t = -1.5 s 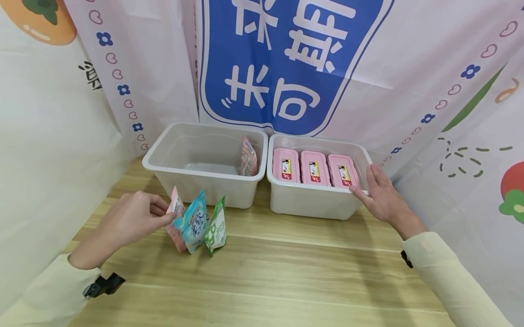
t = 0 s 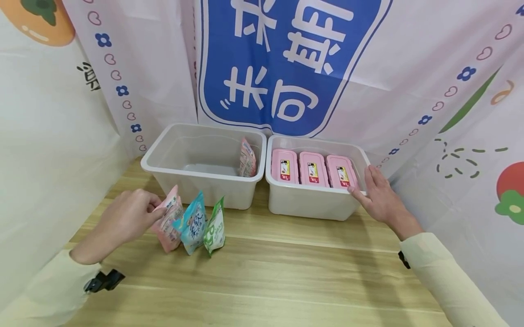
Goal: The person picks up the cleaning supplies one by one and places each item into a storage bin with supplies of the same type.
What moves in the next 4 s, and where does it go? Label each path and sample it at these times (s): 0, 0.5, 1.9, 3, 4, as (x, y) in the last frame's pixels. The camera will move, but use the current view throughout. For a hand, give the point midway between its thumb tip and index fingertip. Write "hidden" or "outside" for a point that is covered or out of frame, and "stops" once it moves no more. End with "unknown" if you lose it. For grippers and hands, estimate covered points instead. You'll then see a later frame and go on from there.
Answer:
pink detergent pouch: (168, 221) (167, 212) (146, 160) (163, 128) (176, 143)
left hand: (159, 212) (158, 200) (125, 139) (145, 107) (163, 127)

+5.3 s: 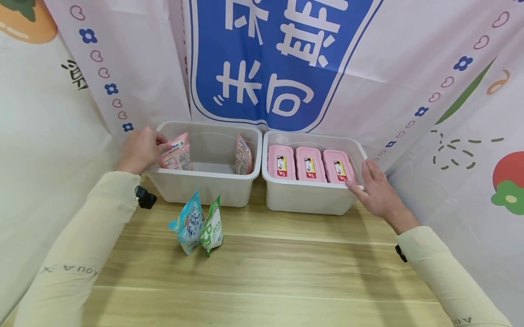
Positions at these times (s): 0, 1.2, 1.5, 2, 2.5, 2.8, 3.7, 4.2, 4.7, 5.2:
left hand: (164, 147) (166, 153) (165, 153) (162, 149) (152, 151) (155, 159) (175, 196) (179, 211) (180, 220) (172, 219)

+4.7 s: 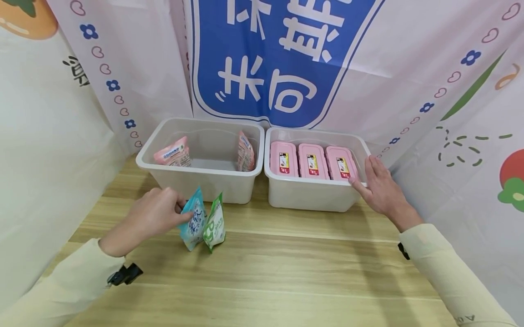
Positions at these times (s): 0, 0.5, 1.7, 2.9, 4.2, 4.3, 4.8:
blue detergent pouch: (192, 221) (191, 220) (183, 201) (179, 145) (198, 138) (198, 141) (198, 149)
left hand: (182, 217) (174, 216) (169, 193) (163, 128) (185, 126) (186, 128) (188, 140)

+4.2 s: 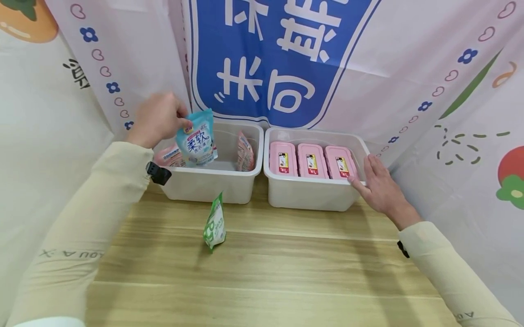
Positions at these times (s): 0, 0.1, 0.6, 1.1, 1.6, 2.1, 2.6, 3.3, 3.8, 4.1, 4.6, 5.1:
blue detergent pouch: (196, 139) (197, 141) (196, 150) (200, 155) (201, 157) (203, 158) (202, 159) (193, 163) stops
left hand: (184, 126) (185, 129) (187, 140) (189, 152) (190, 156) (191, 159) (191, 158) (187, 155) (192, 174) (196, 187) (205, 208) (207, 219)

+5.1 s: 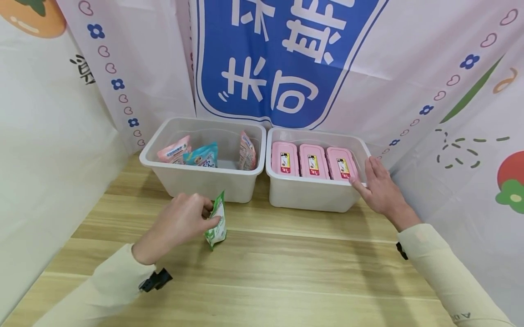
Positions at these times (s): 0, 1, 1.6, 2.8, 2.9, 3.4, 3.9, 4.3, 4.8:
green and white detergent pouch: (216, 223) (211, 217) (208, 203) (216, 134) (217, 133) (216, 128) (221, 139) (226, 147) (230, 154)
left hand: (210, 216) (200, 206) (198, 186) (203, 109) (204, 107) (203, 108) (211, 119) (216, 131) (219, 143)

